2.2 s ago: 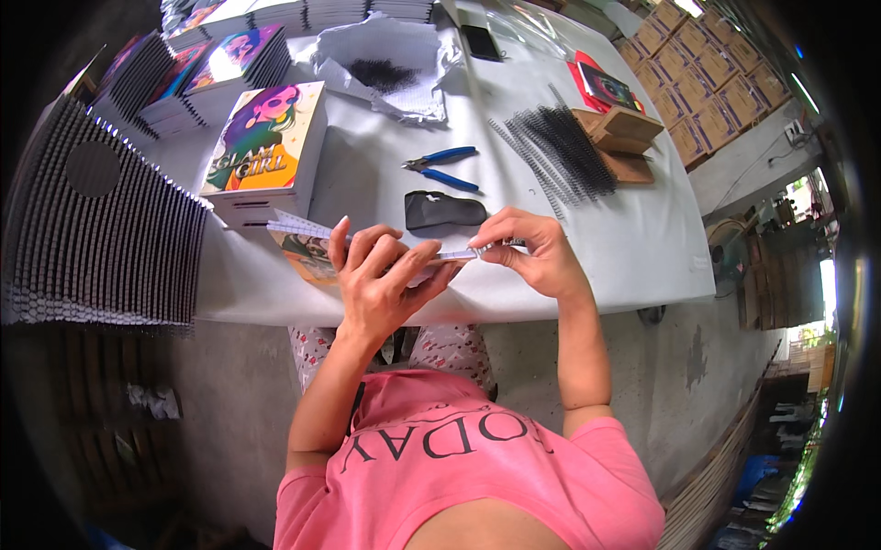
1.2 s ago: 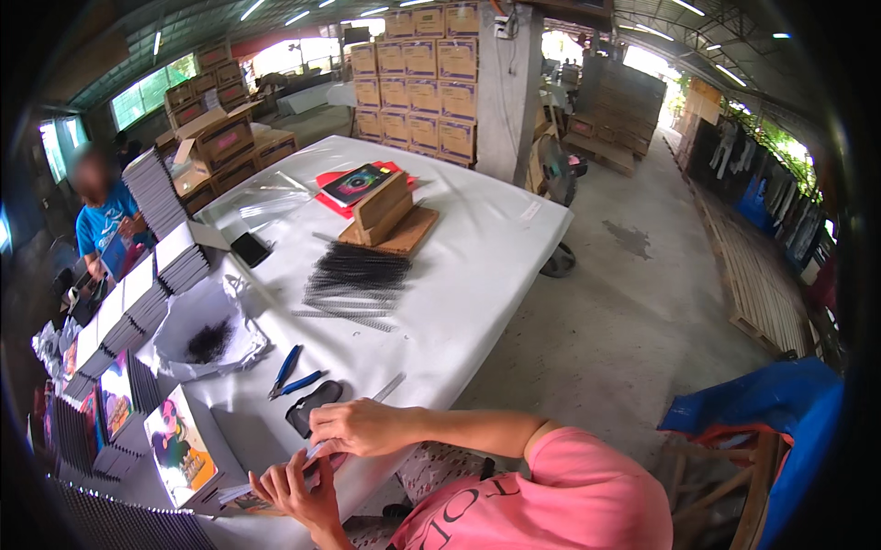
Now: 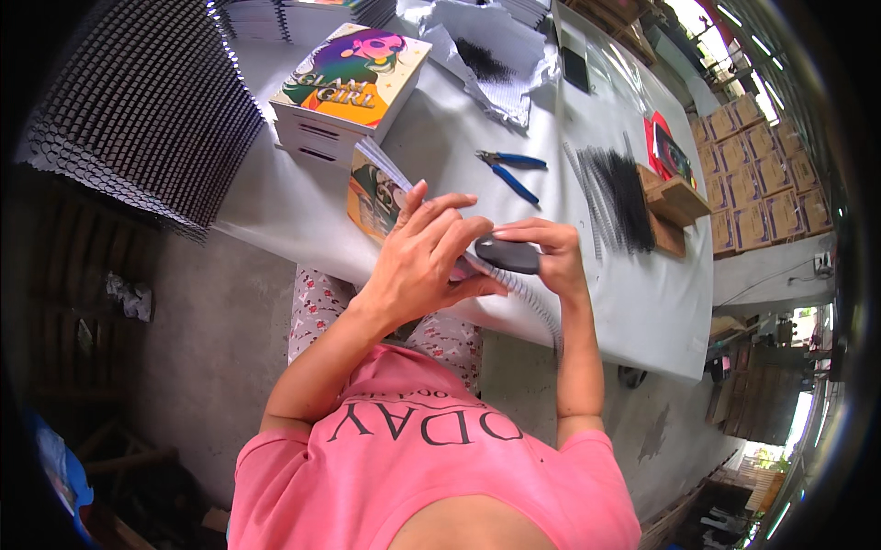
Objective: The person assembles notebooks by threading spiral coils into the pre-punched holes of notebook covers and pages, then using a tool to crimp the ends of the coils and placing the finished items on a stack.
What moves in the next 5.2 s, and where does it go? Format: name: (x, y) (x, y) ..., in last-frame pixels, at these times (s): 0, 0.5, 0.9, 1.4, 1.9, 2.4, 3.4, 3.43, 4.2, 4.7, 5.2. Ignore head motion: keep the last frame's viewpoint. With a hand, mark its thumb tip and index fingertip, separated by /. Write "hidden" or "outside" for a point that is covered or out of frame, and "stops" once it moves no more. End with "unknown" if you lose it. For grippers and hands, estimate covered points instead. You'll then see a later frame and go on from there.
Glam Girl notebook: (392, 213) (424, 244) (452, 260) (454, 259) (455, 260) (450, 253) (460, 235) (462, 236) (450, 253) (458, 252) (391, 102)
black rubber pad tool: (509, 254) (570, 249) (546, 228) (546, 278) (490, 226) (457, 181) hidden hidden (540, 241) stops
black spiral coil: (530, 296) (517, 287) (526, 282) (503, 277) (491, 263) (460, 236) (382, 228) (384, 228) (382, 241) (387, 321) (362, 323)
left hand: (496, 291)/(485, 232) (465, 262)/(414, 207) (471, 269)/(430, 223) (474, 265)/(425, 217) (463, 246)/(414, 184) (451, 245)/(380, 166) (374, 138)/(389, 141) (375, 139)/(390, 142) (378, 157)/(384, 153) (222, 236)/(288, 132) (313, 155)/(244, 55)
right hand: (516, 264)/(507, 247) (550, 263)/(566, 236) (534, 224)/(526, 214) (517, 255)/(518, 250) (486, 228)/(466, 205) (455, 202)/(439, 175) (508, 237)/(511, 219) (509, 237)/(512, 220) (518, 264)/(521, 238) (518, 227)/(530, 159) (528, 120)/(563, 61)

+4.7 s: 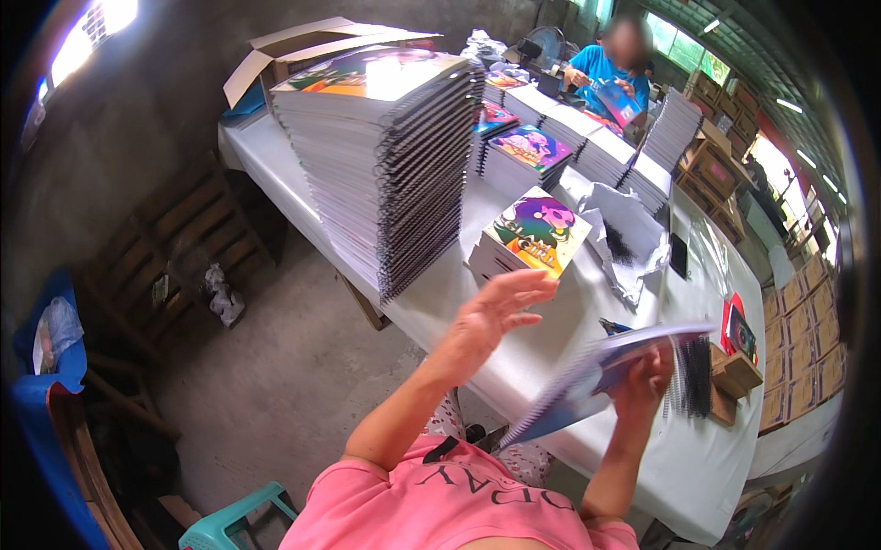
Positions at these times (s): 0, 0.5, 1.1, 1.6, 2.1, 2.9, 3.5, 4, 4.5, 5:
Glam Girl notebook: (592, 378) (605, 283) (383, 72) (372, 73) (382, 65) stops
Glam Girl notebook: (537, 232) (537, 232) (537, 232) (537, 232) (537, 232) (553, 237) (560, 230) (574, 234) (572, 241) (636, 259)
black spiral coil: (540, 410) (568, 389) (438, 87) (415, 89) (433, 83) stops
left hand: (505, 317)/(537, 274) (558, 296)/(555, 228) (302, 66)/(305, 67) (271, 75)/(295, 70) (310, 222)/(296, 177) (536, 269)/(518, 223) (520, 254)/(503, 228) (521, 254)/(503, 227) (529, 276)/(514, 232) (568, 288)/(516, 234)
right hand: (632, 367)/(645, 328) (655, 305)/(676, 271) (435, 70)/(479, 31) (434, 42)/(472, 41) (582, 213)/(621, 213) (570, 251)/(568, 246) (570, 242)/(579, 235) (583, 257)/(592, 248) (580, 258)/(581, 254) (629, 289)/(651, 274)

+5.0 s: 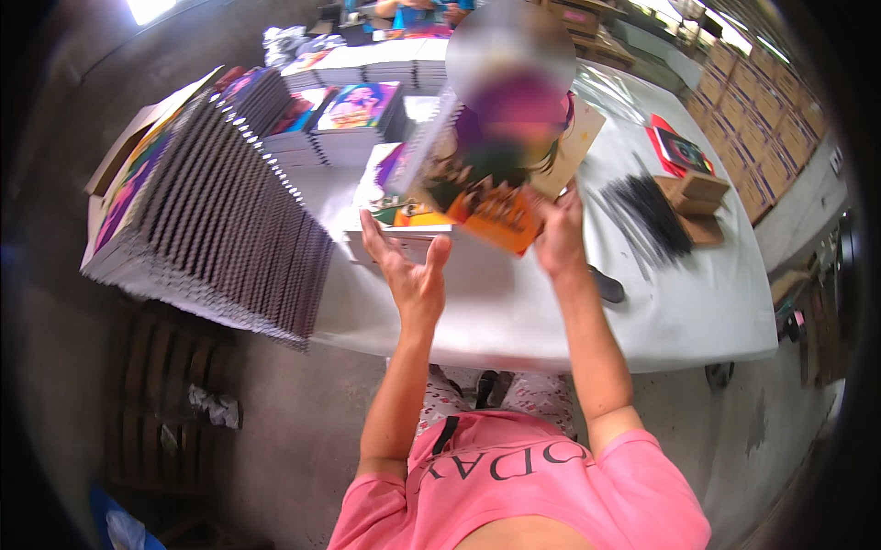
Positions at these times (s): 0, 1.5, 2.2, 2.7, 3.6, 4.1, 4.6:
Glam Girl notebook: (496, 165) (534, 287) (511, 285) (517, 290) (520, 283) (525, 295) (513, 311)
black rubber pad tool: (604, 285) (604, 285) (604, 285) (604, 285) (604, 285) (604, 285) (586, 274)
black spiral coil: hidden (615, 216) (652, 217) (601, 296) (637, 303) (608, 304) (610, 331)
left hand: (445, 237)/(370, 211) (550, 309)/(550, 300) (573, 307)/(541, 308) (571, 301)/(549, 292) (586, 302)/(570, 283) (560, 310)/(542, 292) (561, 330)/(536, 312)
right hand: (523, 189)/(543, 157) (616, 224)/(621, 212) (643, 205)/(638, 171) (603, 303)/(594, 288) (590, 308)/(590, 291) (614, 300)/(608, 294) (605, 290)/(593, 270)

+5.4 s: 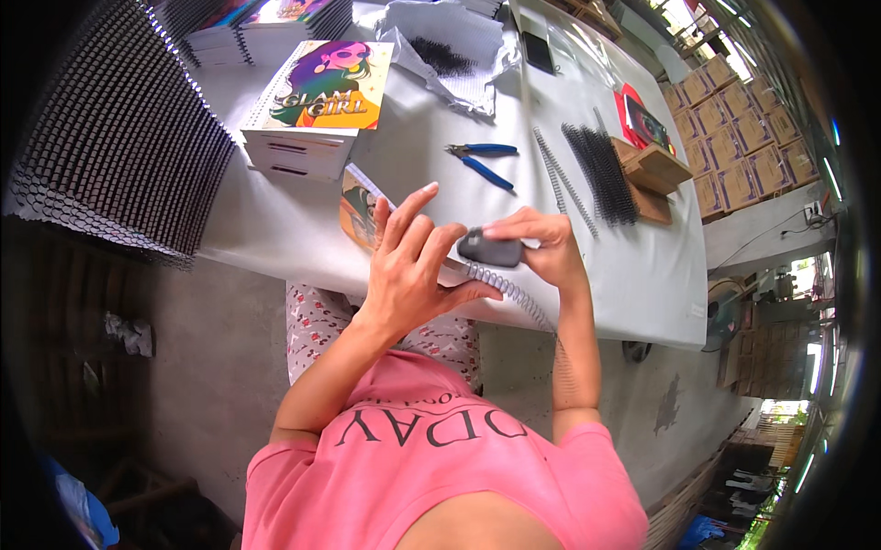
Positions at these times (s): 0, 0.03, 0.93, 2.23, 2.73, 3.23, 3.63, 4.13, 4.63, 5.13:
Glam Girl notebook: (385, 227) (387, 234) (453, 267) (431, 265) (460, 228) (432, 241) (425, 235) hidden hidden hidden
black rubber pad tool: (491, 247) (551, 273) (531, 232) (509, 227) stops
black spiral coil: (530, 302) (531, 304) (497, 269) (402, 279) (389, 224) (376, 239) (342, 252) (206, 129) (122, 39) (109, 35)
left hand: (492, 288)/(458, 234) (492, 287)/(459, 229) (451, 258)/(400, 198) (290, 135)/(339, 146) (368, 142)/(383, 140) (351, 150)/(364, 145) (284, 188)/(292, 171) unknown
right hand: (505, 244)/(491, 236) (513, 260)/(506, 252) (480, 228)/(476, 204) (490, 227)/(471, 195) (496, 226)/(496, 205) (494, 252)/(486, 216) (463, 248)/(474, 215) unknown

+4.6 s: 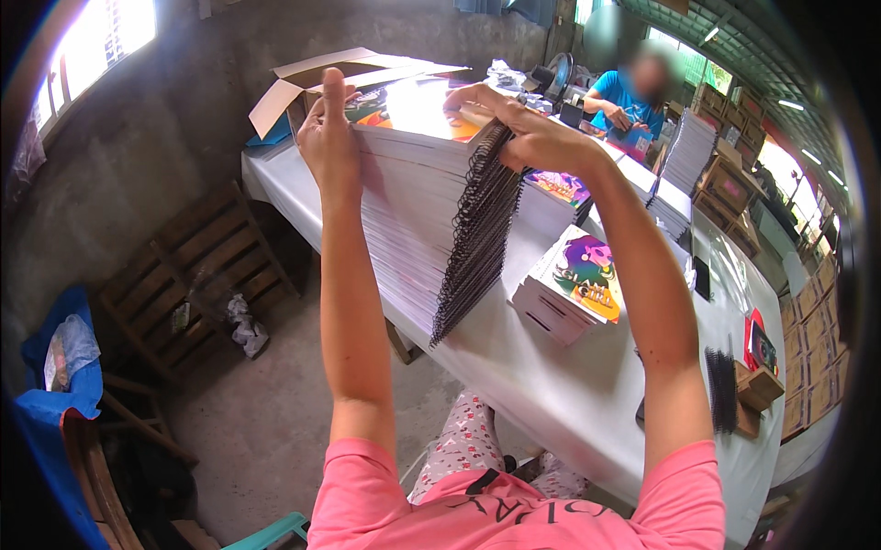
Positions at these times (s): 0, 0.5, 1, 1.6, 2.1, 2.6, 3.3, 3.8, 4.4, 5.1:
Glam Girl notebook: (581, 274) (581, 274) (584, 269) (614, 251) (670, 307) (617, 403) (651, 406) (650, 407) (648, 393) (646, 392)
black spiral coil: (486, 140) (475, 125) (453, 120) (453, 120) hidden hidden hidden hidden hidden hidden
black spiral coil: (698, 382) (698, 382) (698, 382) (698, 382) (698, 382) (698, 382) (712, 384) (720, 384) (716, 410) (707, 412)
left hand: (308, 78)/(344, 90) (337, 91)/(337, 94) (561, 280)/(529, 255) (568, 310)/(546, 270) (597, 328)/(581, 297) (568, 408)/(568, 372) (625, 408)/(622, 404) (622, 412)/(630, 400) (635, 420)/(644, 408) (641, 425)/(642, 411)
right hand: (518, 162)/(452, 106) (512, 162)/(501, 88) (603, 280)/(586, 286) (612, 278)/(618, 273) (651, 358)/(670, 334) (608, 428)/(616, 413) (667, 385)/(675, 372) (691, 375)/(703, 355) (668, 430)/(670, 419) (669, 432)/(677, 422)

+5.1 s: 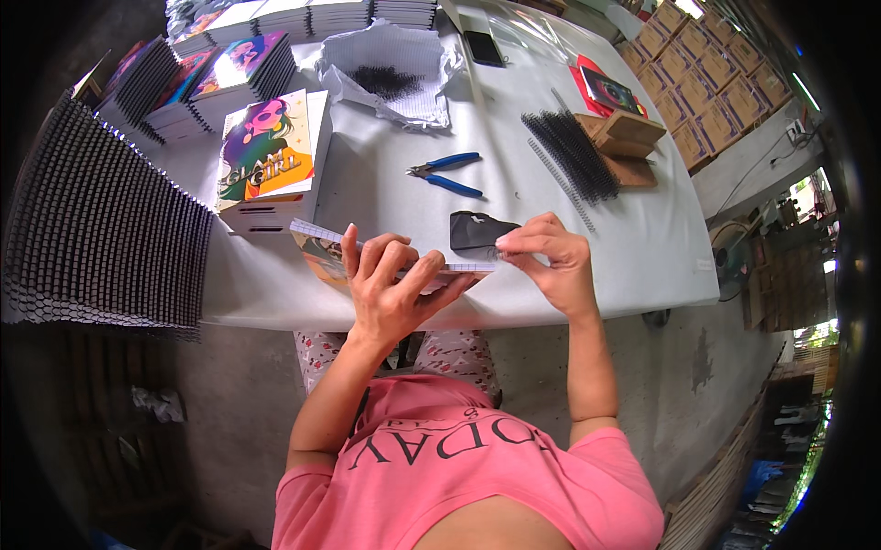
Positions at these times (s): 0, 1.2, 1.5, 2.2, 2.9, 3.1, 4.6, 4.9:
Glam Girl notebook: (383, 264) (384, 267) (382, 266) (396, 279) (375, 268) (364, 269) (386, 293) (388, 317)
black rubber pad tool: (482, 232) (482, 232) (482, 232) (530, 303) (451, 251) (459, 277) (327, 260) (457, 213)
black spiral coil: (507, 254) (507, 269) (494, 270) (499, 301) (504, 271) (446, 289) (395, 292) (365, 311)
left hand: (455, 271)/(438, 260) (458, 270)/(436, 248) (458, 273)/(431, 250) (458, 293)/(414, 285) (451, 291)/(390, 224) (394, 274)/(334, 241) (384, 298)/(320, 231) (288, 241)/(311, 247)
right hand: (506, 258)/(505, 245) (506, 283)/(497, 252) (502, 274)/(483, 248) (523, 276)/(504, 277) (468, 252)/(457, 245) (466, 268)/(457, 254) (383, 251)/(343, 236) (476, 229)/(454, 206)

